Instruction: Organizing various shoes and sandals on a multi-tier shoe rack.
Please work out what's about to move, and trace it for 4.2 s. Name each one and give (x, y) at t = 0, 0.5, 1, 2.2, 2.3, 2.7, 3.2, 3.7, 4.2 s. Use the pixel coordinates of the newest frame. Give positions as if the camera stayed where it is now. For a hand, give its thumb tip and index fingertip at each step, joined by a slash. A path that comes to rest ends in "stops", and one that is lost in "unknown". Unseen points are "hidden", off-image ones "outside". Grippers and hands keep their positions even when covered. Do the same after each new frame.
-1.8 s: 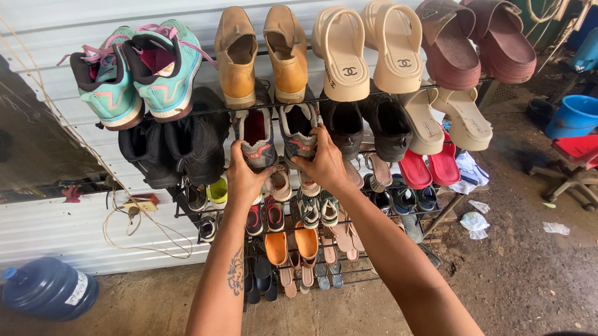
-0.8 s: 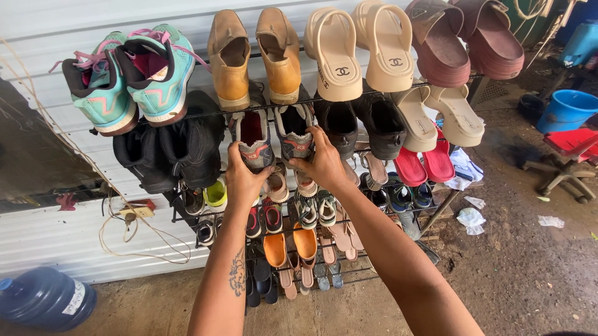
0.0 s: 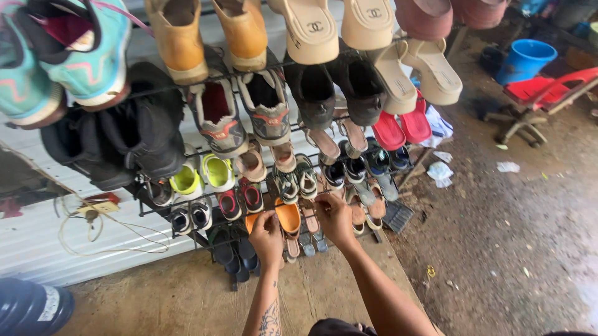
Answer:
left hand: (274, 214)/(271, 210) (306, 237)/(307, 234) (308, 254)/(312, 253) (293, 324)/(294, 317) (286, 323)/(288, 317) (278, 307)/(276, 306) (285, 291)/(287, 287) (307, 272)/(306, 268) (311, 269)/(310, 267)
right hand: (315, 202)/(317, 195) (331, 245)/(336, 239) (363, 250)/(365, 244) (364, 278)/(362, 277) (362, 276)/(360, 274) (357, 277)/(357, 275) (348, 259)/(347, 255) (341, 253)/(340, 249) (329, 266)/(331, 243)

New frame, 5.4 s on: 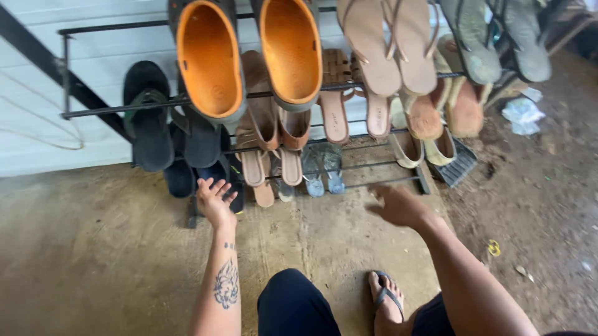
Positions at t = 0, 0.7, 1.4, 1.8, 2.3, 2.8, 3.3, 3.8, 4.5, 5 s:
small blue flip-flop: (334, 171) (334, 171) (334, 171) (334, 171) (334, 171) (335, 176) (340, 175) (396, 178) (369, 173) (339, 173)
left hand: (203, 181)/(214, 179) (203, 161)/(204, 169) (200, 159)/(203, 168) (241, 203)/(248, 206) (252, 229)/(254, 228) (294, 226)/(290, 224) (309, 228)/(304, 228) (313, 226)/(309, 222) (311, 230)/(306, 228) (298, 236)/(292, 233)
right hand: (365, 203)/(368, 185) (355, 201)/(355, 185) (365, 199)/(366, 184) (354, 213)/(357, 203) (343, 205)/(344, 194) (333, 192)/(347, 184) (334, 192)/(346, 188) (389, 186)/(399, 180) (365, 179)/(370, 177) (333, 193)/(349, 184)

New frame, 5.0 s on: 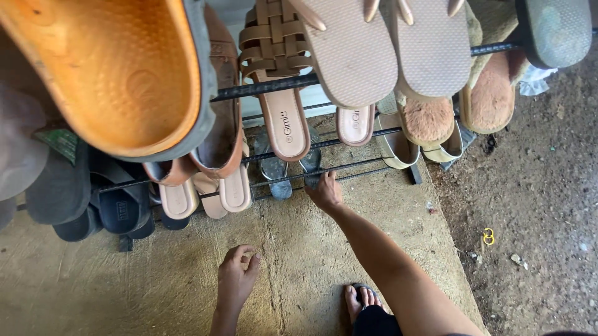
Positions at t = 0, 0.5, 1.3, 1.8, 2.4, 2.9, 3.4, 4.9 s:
grey-green flip-flop: (556, 30) (556, 30) (556, 30) outside outside outside outside (446, 215)
left hand: (259, 257)/(252, 252) (266, 247)/(259, 240) (289, 230)/(279, 216) (285, 232)/(273, 217) (285, 235)/(274, 220) (286, 239)/(272, 224) (282, 238)/(267, 224) (275, 238)/(264, 223)
right hand: (304, 188)/(325, 174) (321, 194)/(335, 180) (570, 64)/outside (525, 38)/(573, 45) (515, 37)/(560, 39) (540, 29)/(578, 21) (542, 80)/outside (413, 256)/(445, 241)

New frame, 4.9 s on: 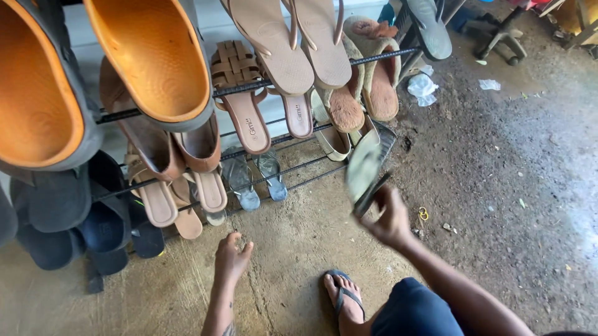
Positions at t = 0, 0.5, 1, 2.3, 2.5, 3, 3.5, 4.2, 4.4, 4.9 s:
grey-green flip-flop: (364, 170) (297, 192) (293, 172) (297, 169) (297, 169) (297, 169) (297, 169) (297, 169) (297, 169) (299, 163)
grey-green flip-flop: (429, 26) (429, 26) (429, 26) (416, 23) (421, 29) (420, 147) (341, 169) (341, 165) (340, 168) (336, 174)
left hand: (252, 244)/(239, 235) (242, 259)/(228, 251) (229, 277)/(214, 272) (267, 222)/(262, 216) (265, 225)/(258, 217) (258, 228)/(245, 216) (272, 217)/(258, 198) (280, 214)/(255, 194) stops
right hand: (356, 211)/(373, 193) (303, 217)/(315, 200) (290, 192)/(308, 181) (415, 46)/(432, 49) (419, 47)/(435, 40) (402, 184)/(417, 172) (335, 185)/(343, 175) (328, 174)/(334, 162) (323, 177)/(331, 165) (293, 188)/(310, 174)

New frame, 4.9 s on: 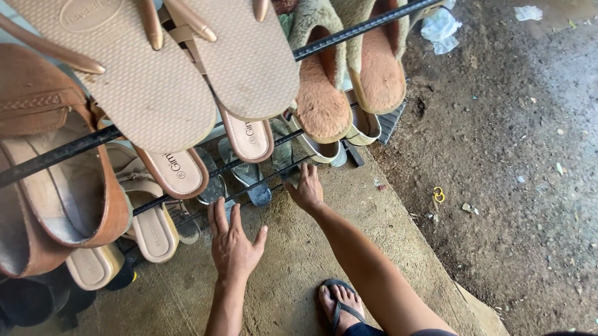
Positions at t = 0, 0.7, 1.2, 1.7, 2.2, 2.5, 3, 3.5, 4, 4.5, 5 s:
small blue flip-flop: (250, 179) (250, 179) (242, 177) (254, 165) (257, 168) (257, 168) (257, 168) (258, 159) (252, 163) (236, 194) (236, 194)
small blue flip-flop: (213, 187) (213, 187) (213, 187) (213, 187) (205, 197) (207, 192) (228, 191) (226, 196) (224, 201) stops
grey-green flip-flop: (285, 159) (298, 154) (299, 165) stops
left hand: (266, 227)/(231, 204) (268, 229)/(233, 208) (268, 232)/(234, 210) (268, 233)/(236, 211) (256, 239)/(234, 207) (249, 243)/(233, 203) (250, 241)/(239, 211) (256, 246)/(240, 219) (240, 251)/(236, 224) (206, 294)/(209, 278) outside
right hand: (284, 183)/(304, 163) (299, 173)/(311, 166) (251, 204)/(267, 167) (262, 196)/(276, 163) (240, 205)/(233, 182) (234, 203)/(235, 176) (244, 198)/(254, 171) (253, 206)/(262, 179) (266, 205)/(271, 172) (268, 230)/(272, 191) outside/(226, 278)

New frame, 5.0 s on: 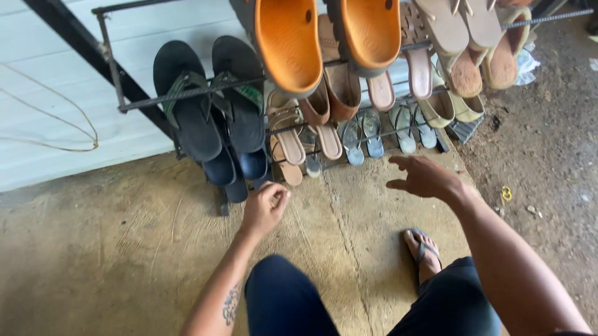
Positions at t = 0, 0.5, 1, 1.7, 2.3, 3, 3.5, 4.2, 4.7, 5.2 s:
navy flip-flop: (262, 177) (262, 177) (269, 180) (280, 187) (322, 214) stops
navy flip-flop: (235, 191) (235, 191) (235, 191) (235, 191) (235, 191) (250, 207) (268, 227) (277, 208) stops
tan strappy sandal: (289, 168) (289, 168) (289, 168) (289, 168) (289, 168) (289, 168) (289, 168) (292, 175) (261, 185) (246, 183)
left hand: (289, 193)/(287, 193) (263, 194)/(259, 198) (261, 175)/(252, 176) (270, 203)/(271, 210) (288, 205)/(287, 211) (248, 185)/(248, 190) (272, 239)/(270, 246) (295, 173)/(285, 177) (257, 186)/(260, 185) (247, 189)/(244, 189)
right hand: (385, 184)/(388, 158) (348, 209)/(344, 185) (335, 200)/(330, 179) (332, 192)/(329, 173) (325, 192)/(321, 174) (358, 198)/(353, 181) (341, 197)/(335, 184) (344, 186)/(340, 184) stops

